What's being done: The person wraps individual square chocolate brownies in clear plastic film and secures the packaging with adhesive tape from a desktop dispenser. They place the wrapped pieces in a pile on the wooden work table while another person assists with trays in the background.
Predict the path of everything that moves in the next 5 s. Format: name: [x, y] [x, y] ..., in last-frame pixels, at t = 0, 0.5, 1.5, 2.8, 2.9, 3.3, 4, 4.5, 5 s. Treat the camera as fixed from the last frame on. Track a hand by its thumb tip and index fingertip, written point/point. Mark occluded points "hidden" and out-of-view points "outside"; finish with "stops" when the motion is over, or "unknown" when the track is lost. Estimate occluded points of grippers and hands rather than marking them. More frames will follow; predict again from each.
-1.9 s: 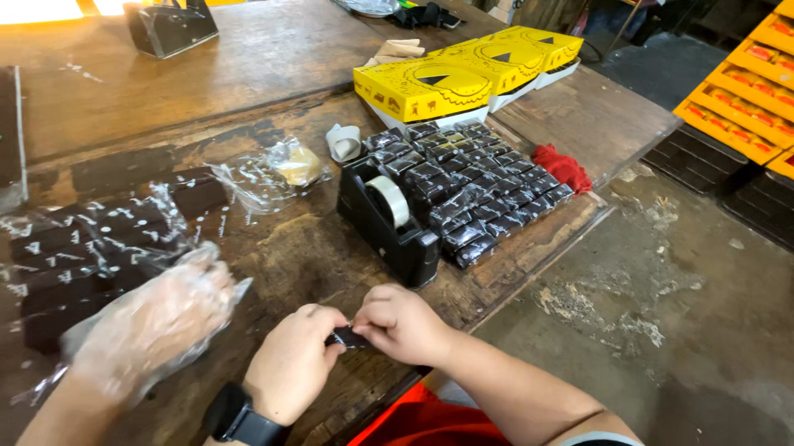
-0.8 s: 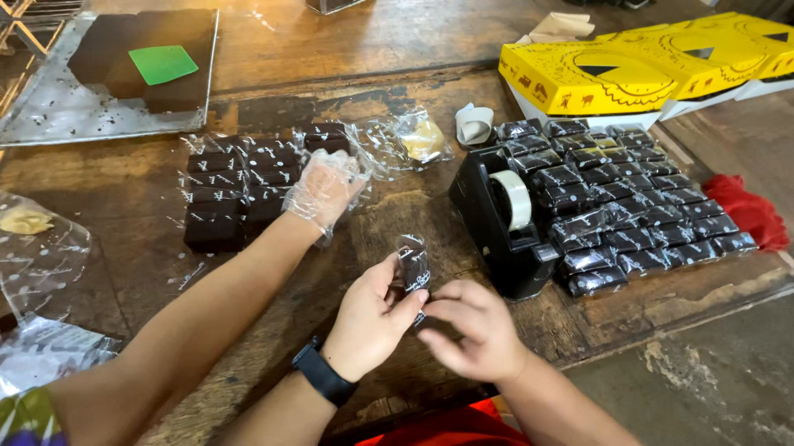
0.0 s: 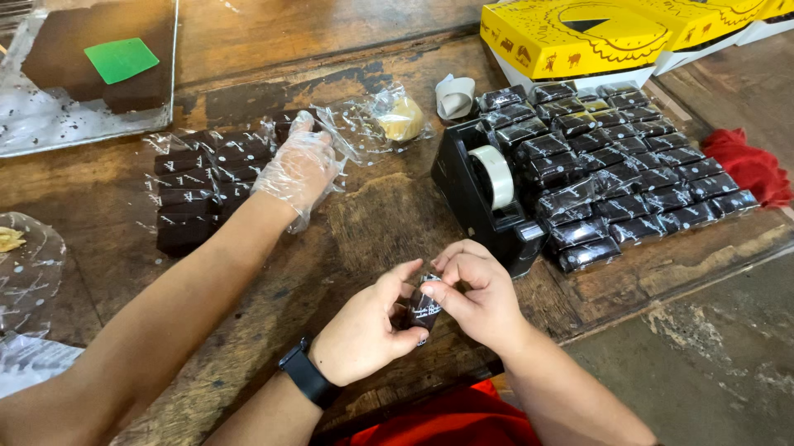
chocolate brownie in clear printed film: [424, 304] [416, 285] [428, 295] [412, 294] [407, 295] [415, 297] [418, 304] [433, 317] [399, 281]
left hand: [424, 338]/[421, 260] [420, 314]/[414, 274] [416, 320]/[428, 300] [416, 316]/[416, 285] [415, 315]/[409, 278] [421, 322]/[416, 281] [419, 327]/[427, 292] [427, 336]/[426, 290] [406, 310]/[380, 239]
right hand: [427, 289]/[448, 291] [431, 299]/[440, 281] [446, 290]/[439, 282] [549, 244]/[541, 254] [538, 261]/[528, 270] [448, 303]/[440, 297] [434, 303]/[439, 283] [446, 288]/[453, 274] [408, 329]/[415, 284]

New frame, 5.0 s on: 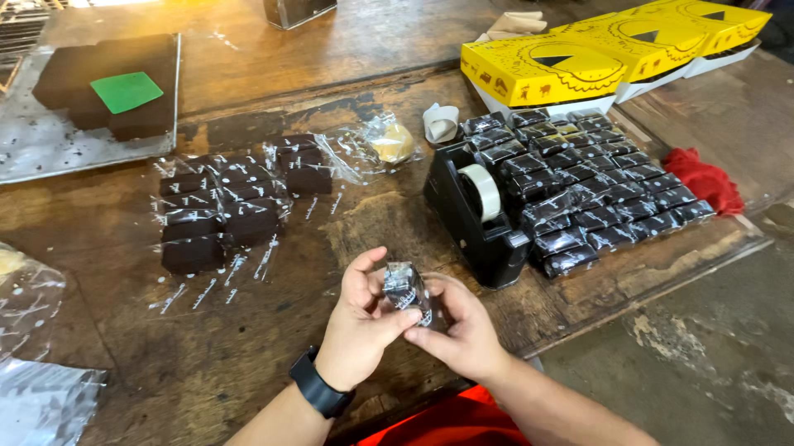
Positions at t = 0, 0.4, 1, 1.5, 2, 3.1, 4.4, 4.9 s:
chocolate brownie in clear printed film: [404, 290] [429, 298] [419, 313] [423, 307] [423, 309] [422, 311] [435, 325] [449, 330]
left hand: [413, 317]/[386, 252] [424, 327]/[402, 271] [426, 339]/[433, 323] [429, 337]/[432, 318] [431, 330]/[428, 304] [426, 331]/[422, 307] [443, 340]/[441, 313] [436, 348]/[433, 319]
right hand: [414, 335]/[420, 293] [425, 325]/[440, 275] [433, 337]/[434, 309] [438, 310]/[435, 292] [446, 314]/[446, 306] [537, 251]/[527, 258] [449, 321]/[457, 309] [472, 300]/[477, 284]

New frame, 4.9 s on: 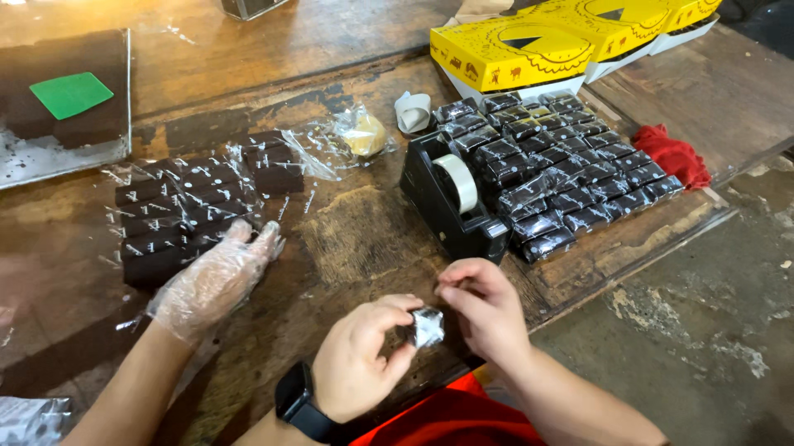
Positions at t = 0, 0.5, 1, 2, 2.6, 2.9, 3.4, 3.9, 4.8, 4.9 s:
chocolate brownie in clear printed film: [423, 327] [430, 328] [547, 211] hidden hidden hidden hidden hidden hidden hidden
chocolate brownie in clear printed film: hidden [222, 255] [222, 255] [222, 255] [222, 255] [222, 255] [380, 317] stops
left hand: [412, 346]/[405, 318] [426, 362]/[406, 303] [417, 342]/[388, 282] [142, 248]/[137, 228] [188, 246]/[172, 233] [350, 335]/[337, 345] [402, 419]/[385, 374] [397, 405]/[391, 383] [375, 325]/[369, 327] [371, 325]/[367, 326]
right hand: [446, 292]/[450, 276] [435, 341]/[434, 307] [547, 216]/[565, 201] [329, 331]/[306, 295] [380, 410]/[353, 331] [424, 401]/[409, 352] [408, 279]/[408, 267] [393, 344]/[373, 301] [395, 321]/[398, 312] [394, 318]/[398, 312]

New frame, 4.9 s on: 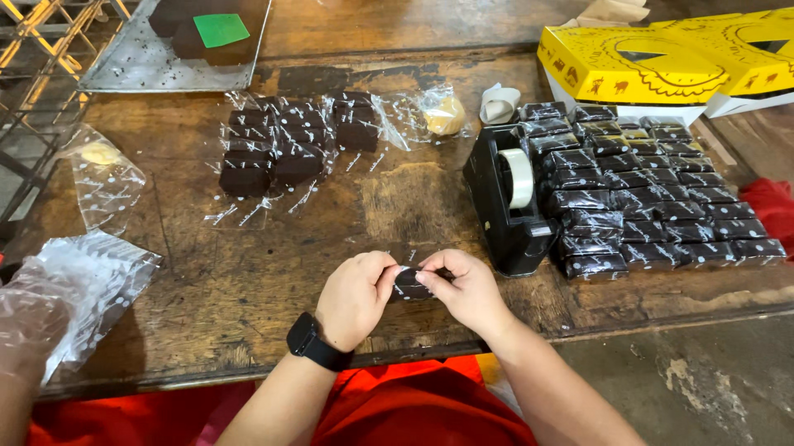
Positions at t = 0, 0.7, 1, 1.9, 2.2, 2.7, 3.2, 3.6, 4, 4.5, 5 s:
chocolate brownie in clear printed film: [412, 282] [423, 285] [421, 286] [420, 289] [421, 288] [415, 291] [416, 295] [409, 248] [384, 216] [399, 234] [400, 234]
left hand: [396, 271]/[393, 271] [405, 297]/[415, 273] [390, 294]/[404, 276] [380, 297]/[399, 282] [381, 298]/[399, 281] [383, 297]/[403, 277] [386, 292]/[396, 270] [392, 271]/[374, 260] [378, 232]/[376, 194] [388, 248]/[379, 197] [391, 249]/[382, 214]
right hand: [420, 277]/[426, 273] [429, 269]/[426, 253] [440, 263]/[439, 245] [423, 263]/[428, 259] [423, 250]/[423, 258] [421, 271]/[428, 274] [408, 315]/[417, 289] [413, 271]/[418, 262] [379, 266]/[388, 249] [399, 213]/[399, 208] [421, 201]/[419, 190]

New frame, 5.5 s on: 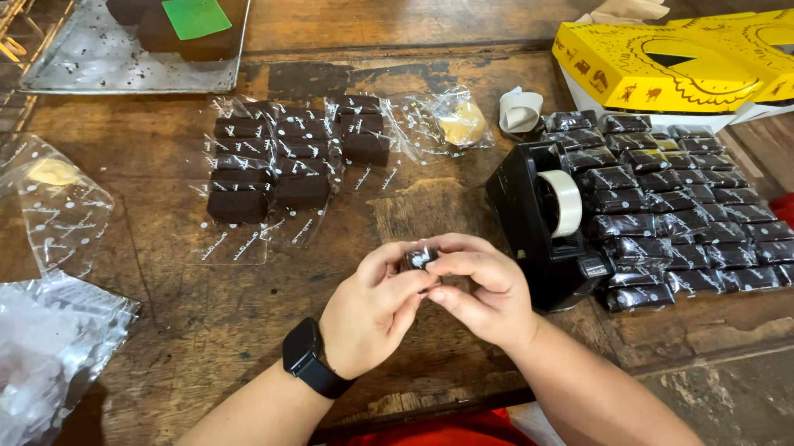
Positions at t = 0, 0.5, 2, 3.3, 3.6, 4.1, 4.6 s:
chocolate brownie in clear printed film: [419, 263] [428, 274] [415, 292] [447, 325] [458, 340] [425, 291] [443, 296]
left hand: [420, 295]/[430, 276] [422, 307]/[437, 292] [413, 316]/[419, 289] [429, 343]/[436, 305] [431, 355]/[445, 320] [429, 329]/[414, 250] [433, 324]/[417, 258]
right hand: [433, 292]/[433, 270] [442, 279]/[440, 276] [554, 310]/[552, 328] [468, 316]/[483, 294] [470, 299]/[479, 284] [423, 334]/[431, 295] [448, 333]/[472, 286]

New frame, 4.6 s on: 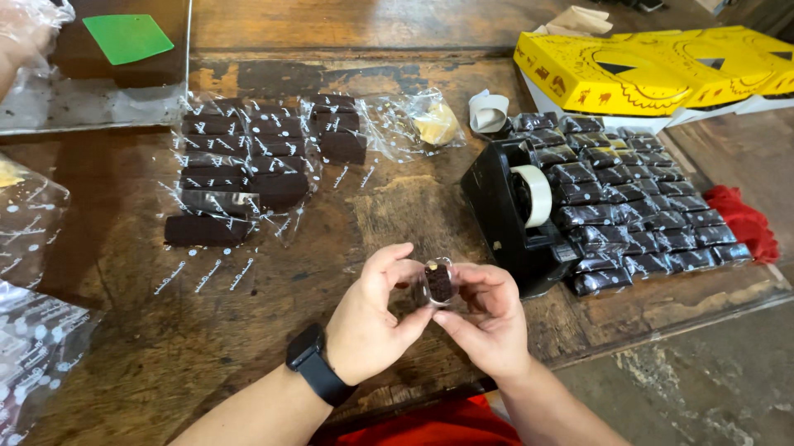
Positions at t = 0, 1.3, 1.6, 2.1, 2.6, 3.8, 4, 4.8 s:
chocolate brownie in clear printed film: [437, 284] [447, 304] [440, 302] [442, 307] [434, 306] [439, 315] [444, 311] [446, 326]
left hand: [431, 310]/[413, 248] [437, 333]/[461, 319] [435, 331]/[458, 312] [435, 331]/[445, 307] [429, 331]/[436, 310] [439, 337]/[440, 309] [440, 335]/[447, 310] [441, 346]/[440, 307]
right hand: [441, 319]/[461, 274] [454, 313]/[459, 306] [458, 311]/[454, 304] [553, 283]/[557, 301] [559, 232]/[555, 231] [449, 329]/[457, 309] [453, 326]/[463, 312] [476, 336]/[471, 307]

